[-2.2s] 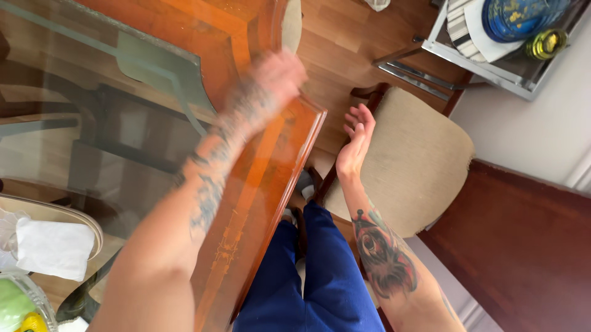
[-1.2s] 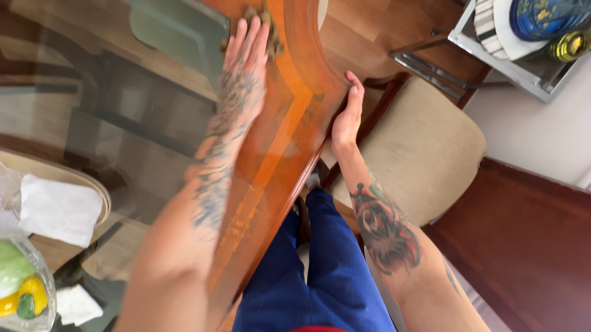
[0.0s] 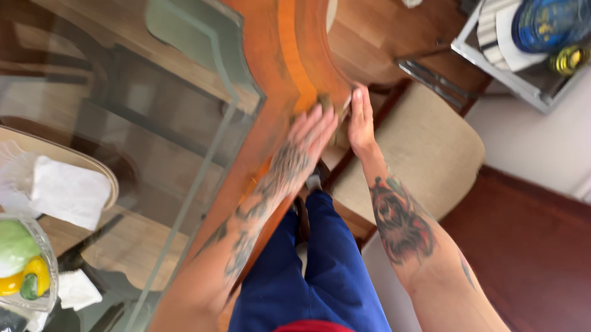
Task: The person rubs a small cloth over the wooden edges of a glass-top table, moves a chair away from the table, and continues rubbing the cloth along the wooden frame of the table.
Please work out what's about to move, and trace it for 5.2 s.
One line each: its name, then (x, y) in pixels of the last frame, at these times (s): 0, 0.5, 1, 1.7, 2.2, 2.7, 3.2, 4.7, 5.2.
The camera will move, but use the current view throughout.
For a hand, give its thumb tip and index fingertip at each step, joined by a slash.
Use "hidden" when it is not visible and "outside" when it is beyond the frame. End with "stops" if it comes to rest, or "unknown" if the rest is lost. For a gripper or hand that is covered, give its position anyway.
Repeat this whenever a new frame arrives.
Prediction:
small olive-brown cloth: (319, 109) (321, 91) (324, 79) (279, 49) (312, 113) (299, 95) (303, 84) (296, 117) (293, 112)
left hand: (321, 129)/(334, 107) (324, 116)/(331, 88) (325, 106)/(331, 77) (285, 79)/(290, 49) (304, 140)/(317, 123) (296, 115)/(300, 101) (301, 108)/(303, 95) (291, 136)/(296, 125) (286, 133)/(290, 121)
right hand: (357, 91)/(345, 83) (359, 94)/(346, 84) (356, 96)/(343, 88) (358, 95)/(343, 87) (354, 100)/(350, 87) (311, 122)/(305, 93) (315, 115)/(309, 89) (307, 141)/(301, 117) (309, 143)/(296, 115)

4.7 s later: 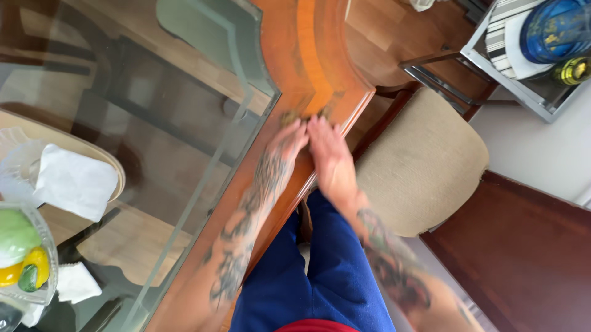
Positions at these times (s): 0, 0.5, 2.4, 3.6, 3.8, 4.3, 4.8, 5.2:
small olive-brown cloth: (304, 121) (302, 116) (311, 2) outside (286, 51) outside outside (274, 30)
left hand: (297, 139)/(303, 129) (293, 137)/(297, 124) (303, 14)/outside outside (276, 72)/(278, 55) (261, 15)/outside outside (268, 53)/(272, 39)
right hand: (315, 147)/(310, 122) (318, 149)/(306, 120) (330, 22)/(320, 3) unknown

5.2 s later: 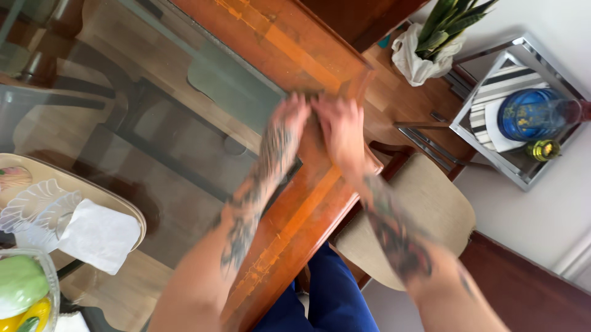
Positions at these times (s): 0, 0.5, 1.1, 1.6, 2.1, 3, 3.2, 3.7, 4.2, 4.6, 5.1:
small olive-brown cloth: (309, 98) (325, 139) (342, 169) (337, 196) (326, 209) (313, 208) (352, 179) (371, 138) (357, 126) (371, 82) (371, 163)
left hand: (300, 115)/(305, 103) (312, 154)/(321, 138) (326, 179)/(337, 168) (323, 203)/(333, 194) (314, 217)/(324, 207) (303, 216)/(313, 204) (335, 186)/(346, 174) (366, 141)/(369, 131) (346, 127)/(356, 117) (359, 84)/(370, 70) (368, 173)/(371, 158)
right hand: (324, 119)/(314, 102) (334, 166)/(330, 144) (350, 195)/(348, 178) (347, 219)/(346, 204) (337, 234)/(336, 218) (325, 228)/(323, 213) (359, 202)/(355, 188) (381, 150)/(382, 139) (362, 137)/(364, 125) (372, 93)/(376, 82) (384, 176)/(381, 163)

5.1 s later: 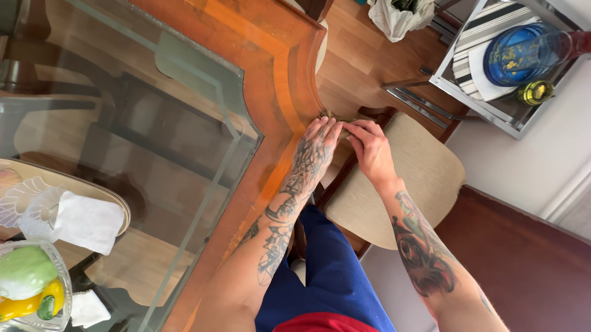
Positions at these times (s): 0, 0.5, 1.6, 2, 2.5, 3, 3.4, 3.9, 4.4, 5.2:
small olive-brown cloth: (336, 124) (286, 135) (278, 146) (294, 114) (297, 52) (285, 46) (288, 65) (287, 92) (296, 71) (260, 58)
left hand: (336, 136)/(338, 121) (269, 168)/(264, 149) (263, 198)/(247, 175) (258, 172)/(241, 151) (260, 130)/(247, 108) stops
right hand: (349, 137)/(345, 122) (305, 149)/(295, 130) (289, 164)/(278, 152) (298, 133)/(294, 111) (304, 76)/(287, 54) (302, 72)/(281, 51) (298, 81)/(281, 61) (293, 104)/(280, 84) (291, 82)/(290, 64) (276, 78)/(252, 55)

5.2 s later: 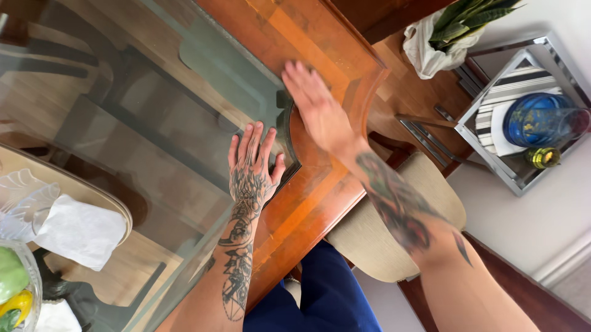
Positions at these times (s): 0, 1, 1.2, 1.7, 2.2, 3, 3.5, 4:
small olive-brown cloth: (299, 77) (287, 12) (295, 75) (321, 28) (280, 32) outside outside (258, 33)
left hand: (280, 156)/(272, 130) (280, 157)/(271, 130) (279, 155)/(270, 127) (252, 65)/(224, 22) (247, 64)/(226, 24) (246, 62)/(225, 26) (240, 59)/(226, 28) (242, 58)/(227, 26)
right hand: (311, 102)/(292, 72) (295, 53)/(286, 14) (308, 94)/(286, 64) (320, 55)/(313, 22) (288, 53)/(265, 17) (238, 24)/outside (242, 15)/outside (272, 51)/(252, 15)

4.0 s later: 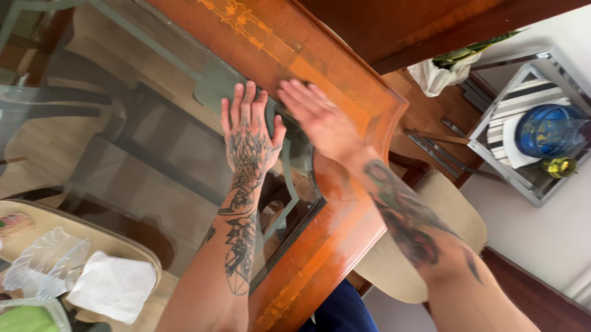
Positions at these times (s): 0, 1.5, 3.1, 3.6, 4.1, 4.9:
small olive-brown cloth: (292, 96) (323, 117) (349, 108) (377, 66) outside (381, 81)
right hand: (304, 110)/(286, 82) (340, 138)/(319, 110) (360, 136)/(345, 106) (375, 69)/(379, 52) outside (381, 91)/(385, 68)

